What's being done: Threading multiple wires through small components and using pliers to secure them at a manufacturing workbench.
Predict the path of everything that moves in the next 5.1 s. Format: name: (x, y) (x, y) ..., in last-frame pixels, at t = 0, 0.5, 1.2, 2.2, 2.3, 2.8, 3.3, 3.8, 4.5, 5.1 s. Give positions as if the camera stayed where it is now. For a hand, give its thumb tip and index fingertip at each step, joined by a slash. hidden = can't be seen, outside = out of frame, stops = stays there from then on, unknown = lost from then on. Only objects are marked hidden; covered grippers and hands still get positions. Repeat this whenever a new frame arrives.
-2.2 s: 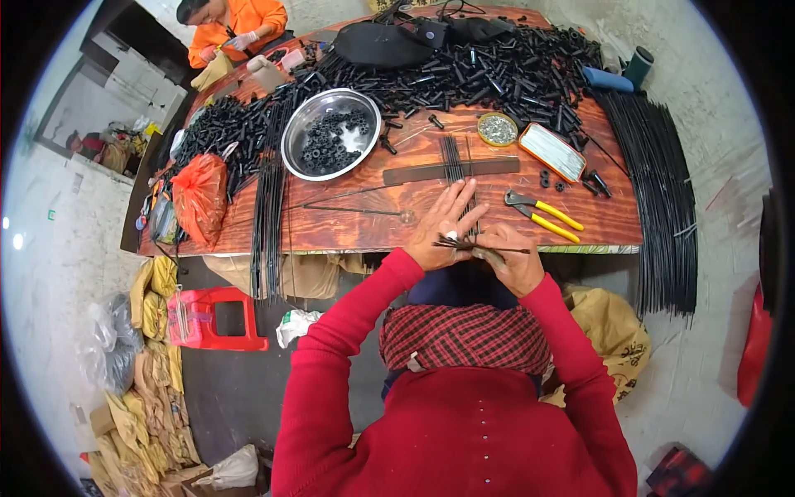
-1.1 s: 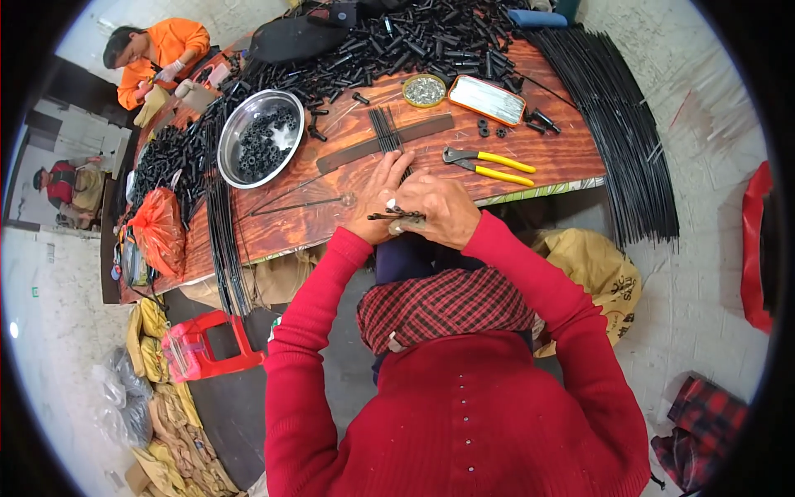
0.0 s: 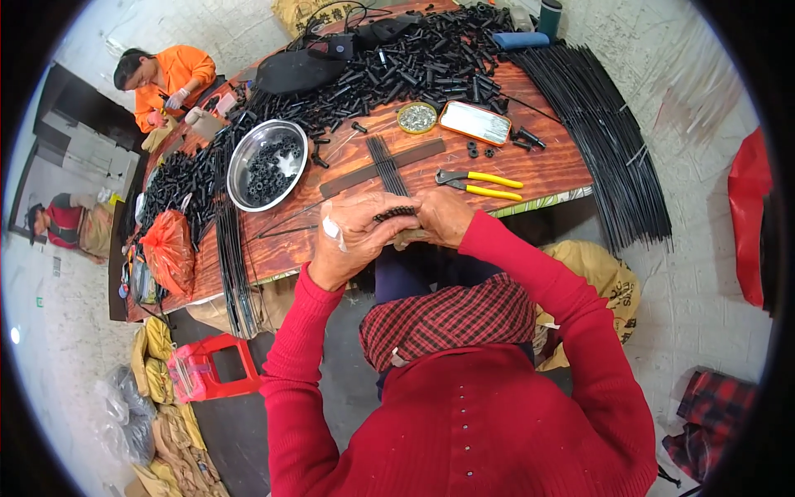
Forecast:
bundle of black umbrella ribs: (396, 196) (400, 190) (399, 189) (404, 197) (418, 191) (412, 186) (407, 186) (398, 194) stops
left hand: (410, 223)/(413, 206) (405, 217)/(408, 205) (415, 209)/(417, 189) (403, 202)/(403, 189) (404, 202)/(405, 188) (402, 201)/(404, 187) (412, 200)/(411, 187) (411, 195)/(411, 178) (414, 199)/(415, 186) (417, 204)/(416, 186)
right hand: (403, 243)/(411, 219) (403, 239)/(404, 216) (424, 229)/(422, 217) (430, 233)/(425, 222) (453, 206)/(448, 197) (471, 118)/(470, 115) (476, 111)/(476, 111) (445, 174)/(430, 164) (434, 186)/(421, 175) (434, 186)/(426, 176)

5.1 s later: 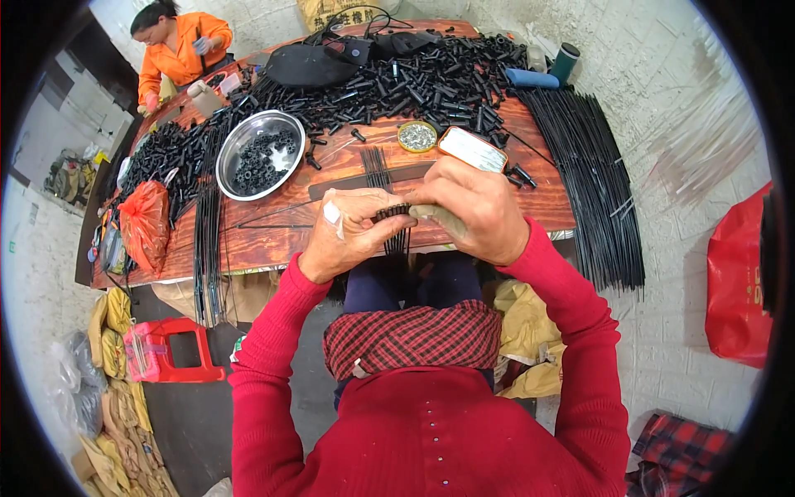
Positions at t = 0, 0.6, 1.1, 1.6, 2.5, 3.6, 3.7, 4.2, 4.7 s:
bundle of black umbrella ribs: (390, 214) (388, 212) (393, 211) (393, 211) (400, 221) (392, 174) (390, 174) (394, 223) (390, 226)
thin silver wire: (407, 206) hidden hidden hidden hidden hidden hidden (339, 253) (375, 270)
left hand: (408, 223)/(409, 205) (409, 225)/(411, 212) (410, 224)/(414, 209) (413, 224)/(413, 207) (423, 245)/(424, 229) (385, 228)/(381, 197) (388, 229)/(386, 197) (403, 258)/(403, 211) (410, 254)/(396, 197)
right hand: (429, 209)/(424, 197) (422, 210)/(417, 197) (417, 217)/(412, 197) (417, 213)/(415, 195) (400, 201)/(397, 186) (351, 242)/(355, 221) (358, 233)/(362, 215) (448, 165)/(446, 138) (471, 151)/(469, 145)

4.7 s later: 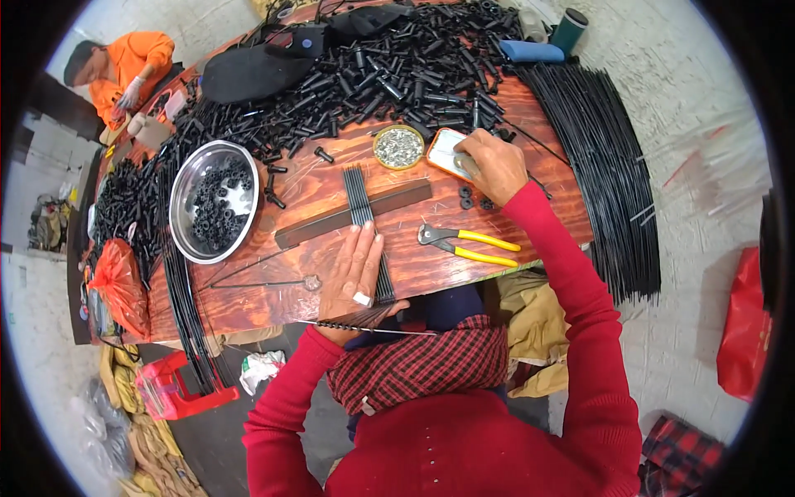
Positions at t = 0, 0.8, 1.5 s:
bundle of black umbrella ribs: (379, 273) (352, 276) (357, 286)
thin silver wire: (369, 329) (327, 338) (378, 388)
thin silver wire: hidden (463, 143) (342, 172)
left hand: (406, 301)/(382, 237) (382, 309)/(353, 243) (384, 305)/(356, 246)
right hand: (467, 158)/(465, 150) (473, 141)/(472, 137) (366, 169)/(351, 164)

